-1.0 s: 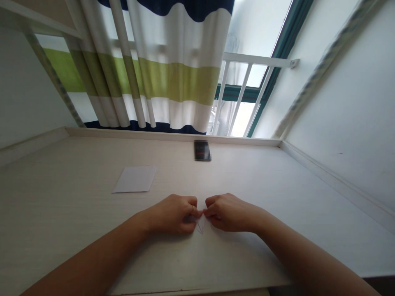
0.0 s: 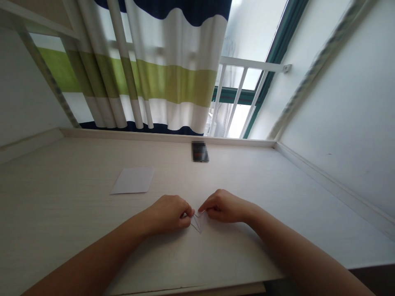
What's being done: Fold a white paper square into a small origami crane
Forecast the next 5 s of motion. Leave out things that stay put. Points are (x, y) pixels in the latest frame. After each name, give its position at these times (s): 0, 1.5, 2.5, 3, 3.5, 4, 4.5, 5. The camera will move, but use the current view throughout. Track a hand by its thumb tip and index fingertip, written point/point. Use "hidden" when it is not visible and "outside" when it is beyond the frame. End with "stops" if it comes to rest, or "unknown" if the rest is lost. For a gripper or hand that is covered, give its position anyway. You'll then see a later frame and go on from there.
folded white origami paper: (198, 221) (197, 212) (202, 189) stops
left hand: (188, 216)/(190, 220) (196, 200)/(193, 203) (200, 195)/(196, 197) (200, 193)/(200, 196) (194, 187)/(192, 183) (193, 186)/(190, 185) (195, 192)/(194, 189) (195, 192)/(196, 185)
right hand: (212, 213)/(198, 215) (203, 202)/(201, 202) (202, 195)/(202, 182) (208, 189)/(206, 179) (205, 191)/(206, 184) (208, 190)/(206, 187) (208, 190)/(205, 186) (208, 192)/(203, 189)

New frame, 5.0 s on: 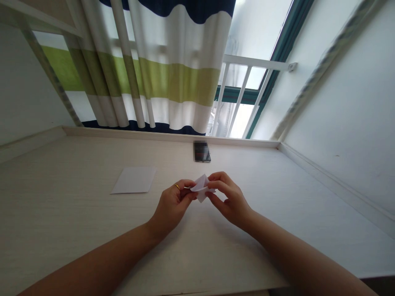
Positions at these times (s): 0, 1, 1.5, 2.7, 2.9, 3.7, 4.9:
folded white origami paper: (202, 187) (204, 190) (206, 190) (207, 195) (205, 195) (202, 193) (200, 194)
right hand: (210, 193)/(205, 190) (206, 199)/(199, 198) (207, 200)/(198, 196) (208, 203)/(204, 204) (209, 203)/(206, 204) (199, 204)/(204, 203) (205, 195)/(202, 195)

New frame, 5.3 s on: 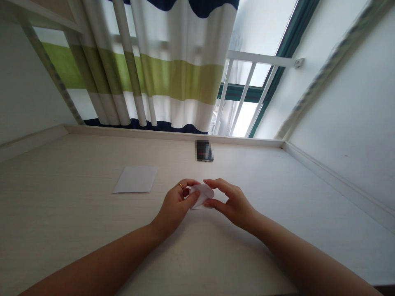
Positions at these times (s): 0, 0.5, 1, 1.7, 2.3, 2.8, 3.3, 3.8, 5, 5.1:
folded white origami paper: (202, 196) (199, 198) (199, 198) (201, 199) (199, 194) (199, 197) (201, 201) (198, 205) (200, 197) (201, 198)
left hand: (202, 191)/(199, 185) (202, 190)/(199, 190) (202, 189)/(200, 188) (204, 196)/(202, 185) (207, 199)/(203, 187) (202, 199)/(205, 193) (202, 203)/(207, 200) (205, 204)/(204, 196) (201, 199)/(206, 192) (202, 199)/(207, 193)
right hand: (206, 203)/(203, 184) (208, 194)/(200, 191) (205, 197)/(203, 194) (206, 192)/(211, 197) (204, 195)/(212, 201) (209, 193)/(207, 197) (214, 193)/(207, 197) (205, 198)/(200, 202) (211, 193)/(207, 192) (211, 193)/(208, 193)

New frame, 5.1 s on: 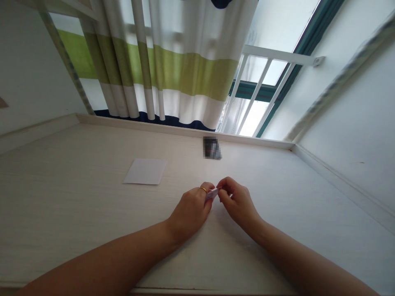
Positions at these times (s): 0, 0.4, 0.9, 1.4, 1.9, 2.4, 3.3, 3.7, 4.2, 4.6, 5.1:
folded white origami paper: (211, 195) (208, 200) stops
left hand: (212, 196)/(217, 191) (214, 199)/(213, 188) (213, 202)/(214, 190) (211, 205)/(213, 191) (210, 207)/(213, 190) (208, 205)/(212, 191) (218, 213)/(214, 193) (214, 208)/(214, 193) (217, 206)/(212, 187) stops
right hand: (221, 190)/(217, 191) (216, 194)/(210, 194) (215, 193)/(211, 200) (217, 192)/(213, 195) (218, 189)/(216, 196) (224, 181)/(223, 190) (214, 195)/(213, 200) (214, 192)/(215, 198) (215, 202)/(215, 204) (214, 199)/(215, 203) (212, 197)/(214, 203)

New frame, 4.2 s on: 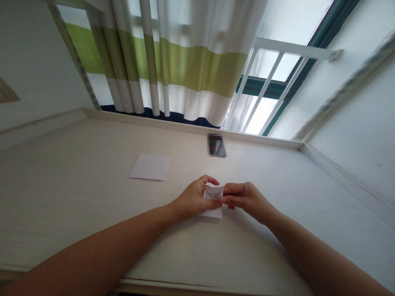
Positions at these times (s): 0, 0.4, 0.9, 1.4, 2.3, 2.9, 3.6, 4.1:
right hand: (220, 200)/(221, 202) (219, 197)/(221, 201) (218, 195)/(220, 201) (216, 192)/(222, 202) (223, 191)/(226, 202) (223, 192)/(222, 198) (221, 193)/(224, 198) (221, 192)/(230, 204)

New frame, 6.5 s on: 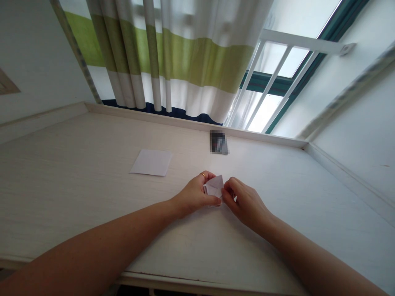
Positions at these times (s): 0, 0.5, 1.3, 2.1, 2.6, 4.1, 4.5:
folded white origami paper: (214, 188) (215, 190) (216, 190) (218, 193) (217, 191) (225, 194) (226, 194)
left hand: (222, 203)/(219, 181) (223, 202)/(219, 181) (225, 203)/(220, 185) (219, 210)/(222, 184) (225, 210)/(223, 184) (222, 180)/(223, 173) (225, 184)/(224, 179)

